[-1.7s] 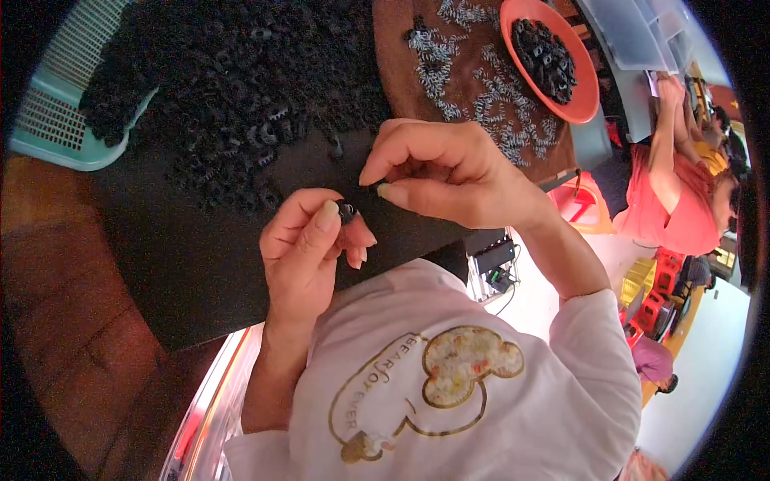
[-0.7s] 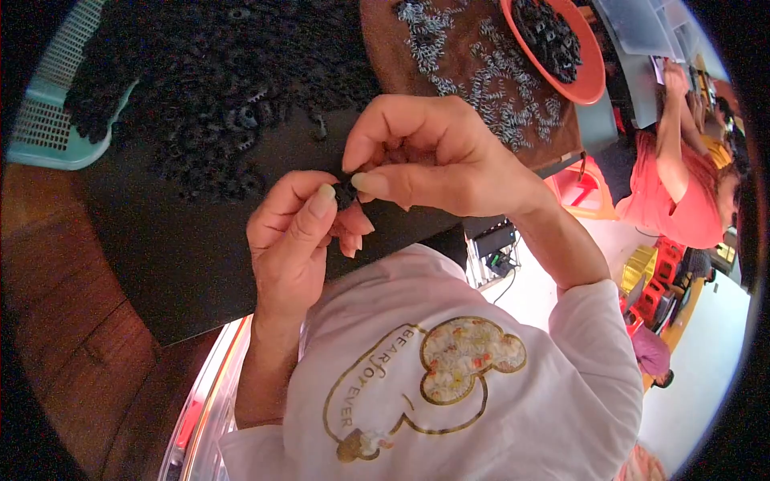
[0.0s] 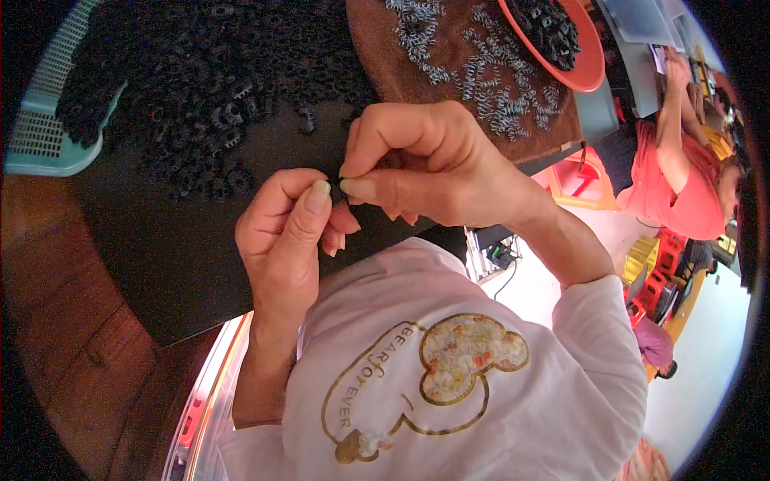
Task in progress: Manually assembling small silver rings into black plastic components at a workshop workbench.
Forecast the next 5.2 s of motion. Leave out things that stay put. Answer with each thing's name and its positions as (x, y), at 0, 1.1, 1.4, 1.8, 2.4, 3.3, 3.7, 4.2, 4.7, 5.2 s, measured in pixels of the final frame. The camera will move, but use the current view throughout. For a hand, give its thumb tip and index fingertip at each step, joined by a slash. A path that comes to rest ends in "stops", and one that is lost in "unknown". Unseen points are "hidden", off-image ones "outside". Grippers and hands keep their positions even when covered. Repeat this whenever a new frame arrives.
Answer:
black plastic housing: (336, 192) (346, 187) (351, 184) (367, 184) (370, 189) hidden hidden hidden hidden hidden
left hand: (316, 188)/(333, 185) (330, 184)/(354, 191) (340, 187)/(357, 196) (346, 177)/(364, 190) (357, 186)/(368, 186) (347, 241)/(360, 242) unknown
right hand: (357, 194)/(366, 193) (357, 178)/(349, 174) (361, 222)/(345, 170) (367, 208)/(367, 158) (367, 202)/(375, 171) (506, 63)/(512, 46) (314, 142)/(339, 115) (333, 136)/(349, 124) outside outside

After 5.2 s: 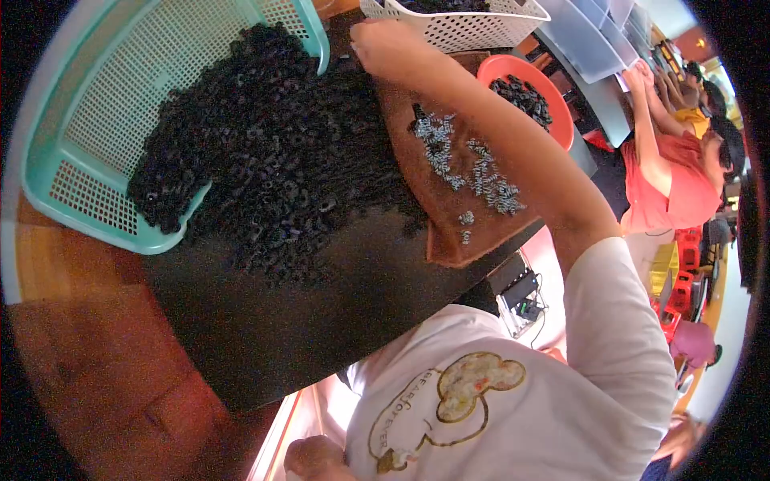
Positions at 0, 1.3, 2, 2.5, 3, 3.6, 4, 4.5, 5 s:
black plastic housing: hidden hidden hidden hidden (366, 235) (364, 272) (393, 290) stops
left hand: outside (395, 324)/(386, 326) (392, 320)/(384, 324) (396, 317)/(387, 321) (376, 316)/(375, 313) (351, 276)/(377, 273) (374, 285)/(389, 281) (381, 284)/(392, 288) (379, 280)/(392, 284)
right hand: (359, 49)/(365, 49) (366, 279)/(335, 261) (373, 232)/(363, 217) (376, 228)/(374, 221) (378, 244)/(378, 232) (400, 292)/(382, 269) (413, 297)/(407, 274) (471, 178)/(463, 165) (465, 188)/(464, 176)

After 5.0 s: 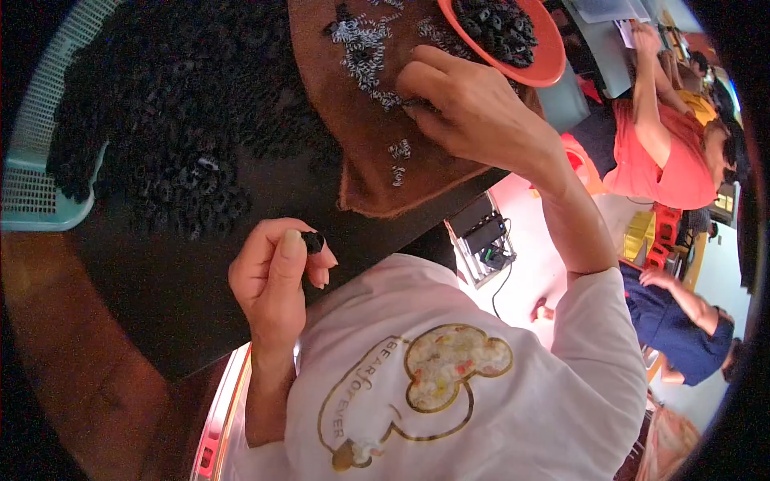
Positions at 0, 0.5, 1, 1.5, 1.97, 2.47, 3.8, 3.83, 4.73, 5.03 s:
black plastic housing: (312, 242) (288, 241) (279, 233) (280, 233) (286, 240) (287, 247) (282, 250) (282, 250) (273, 248) (281, 234)
small silver spring: hidden (396, 76) (271, 235) (281, 234) hidden hidden hidden hidden hidden hidden
left hand: (288, 234)/(311, 238) (261, 232)/(289, 235) (249, 226)/(280, 220) (250, 226)/(278, 220) (265, 234)/(292, 229) (267, 249)/(290, 245) (261, 252)/(285, 246) (261, 252)/(285, 246) (250, 248)/(273, 240) (256, 235)/(281, 226)
right hand: (421, 109)/(419, 92) (410, 92)/(412, 79) (290, 232)/(283, 224) (303, 240)/(300, 226) (297, 261)/(301, 236) (266, 191)/(253, 180) (275, 163)/(271, 150) (276, 163)/(271, 149) (309, 200)/(308, 181) (317, 200)/(318, 183)

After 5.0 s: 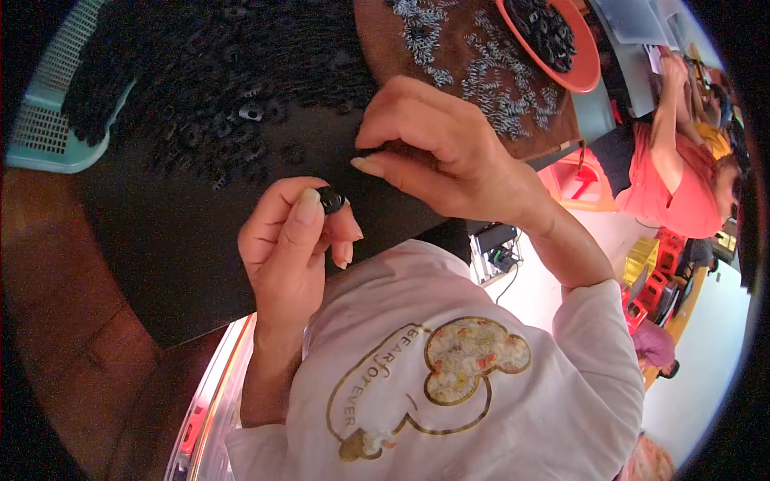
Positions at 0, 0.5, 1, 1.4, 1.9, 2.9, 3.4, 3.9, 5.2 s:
black plastic housing: (330, 200) (334, 199) (338, 198) (350, 203) (360, 214) (360, 222) (353, 218) (365, 211) (369, 220)
small black plastic insert: (361, 153) (356, 188) (349, 188) (357, 195) (365, 208) (364, 216) hidden hidden hidden
left hand: (302, 197)/(329, 191) (306, 200)/(332, 185) (309, 197)/(329, 184) (328, 204)/(347, 202) (341, 211)/(357, 210) (344, 223)/(352, 213) (337, 219)/(351, 212) (350, 214)/(363, 211) (354, 220)/(363, 216)
right hand: (374, 168)/(381, 150) (372, 184)/(370, 176) (363, 186)/(363, 181) (375, 199)/(377, 196) (384, 211)/(390, 212) (379, 217)/(380, 213) (378, 209)/(372, 208) (383, 206)/(378, 197) (391, 215)/(401, 221)

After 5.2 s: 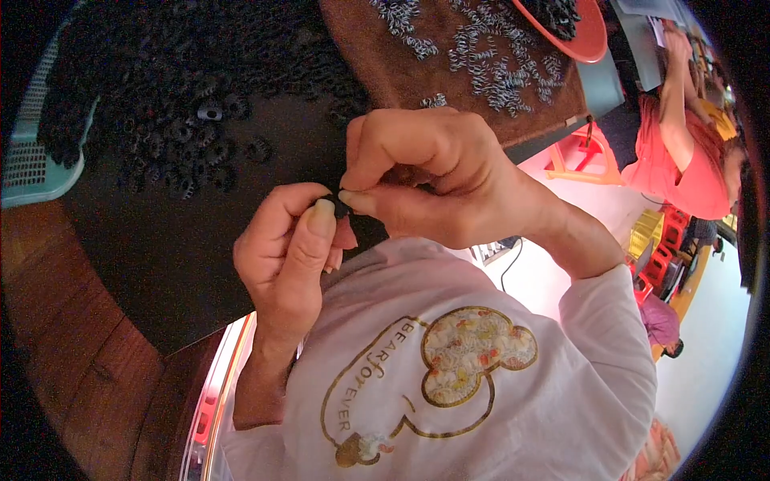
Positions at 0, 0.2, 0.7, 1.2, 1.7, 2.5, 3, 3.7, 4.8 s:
black plastic housing: (337, 206) (332, 203) (336, 205) (348, 207) (348, 198) (362, 192) (365, 197) (370, 221) (375, 224)
left hand: (322, 207)/(335, 201) (311, 202)/(329, 197) (316, 199)/(334, 193) (329, 205)/(345, 203) (332, 203)/(348, 198) (355, 199)/(366, 200) (350, 198)/(363, 205) (358, 218)/(358, 233) (362, 223)/(365, 232)
right hand: (360, 198)/(371, 206) (353, 200)/(365, 202) (359, 207)/(362, 211) (378, 202)/(378, 197) (366, 192)/(358, 188) (379, 176)/(381, 182) (390, 184)/(388, 182) (392, 214)/(394, 219) (406, 223)/(405, 221)

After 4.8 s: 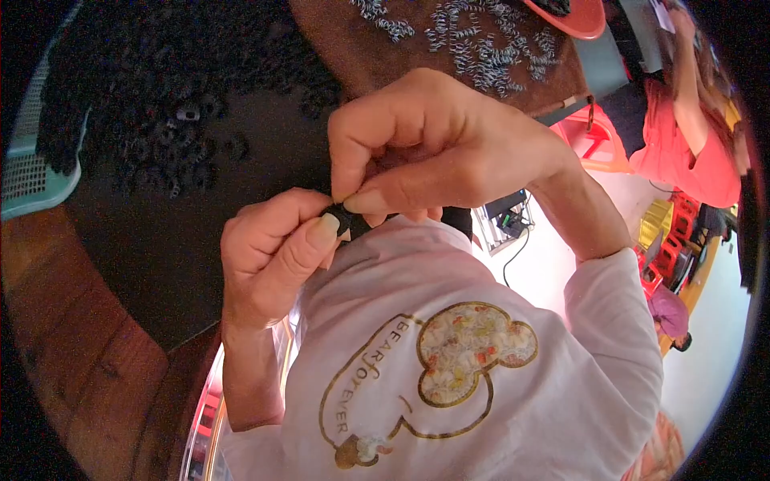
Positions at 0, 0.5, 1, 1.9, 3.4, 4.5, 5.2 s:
orange plastic plate: (559, 5) (559, 5) (559, 5) (559, 5) outside hidden outside
batch of assembled black plastic parts: (552, 4) (552, 4) (552, 4) (552, 4) outside hidden hidden
black plastic housing: (340, 219) (346, 219) (334, 196) (337, 186) hidden hidden hidden
left hand: (329, 218)/(337, 227) (335, 217)/(339, 227) (328, 202)/(341, 207) (319, 176)/(343, 186) (307, 181)/(338, 184) (309, 185)/(337, 186) (316, 187)/(340, 185)
right hand: (367, 217)/(370, 214) (366, 219)/(375, 219) (351, 190)/(369, 188) (349, 209)/(339, 159) unknown

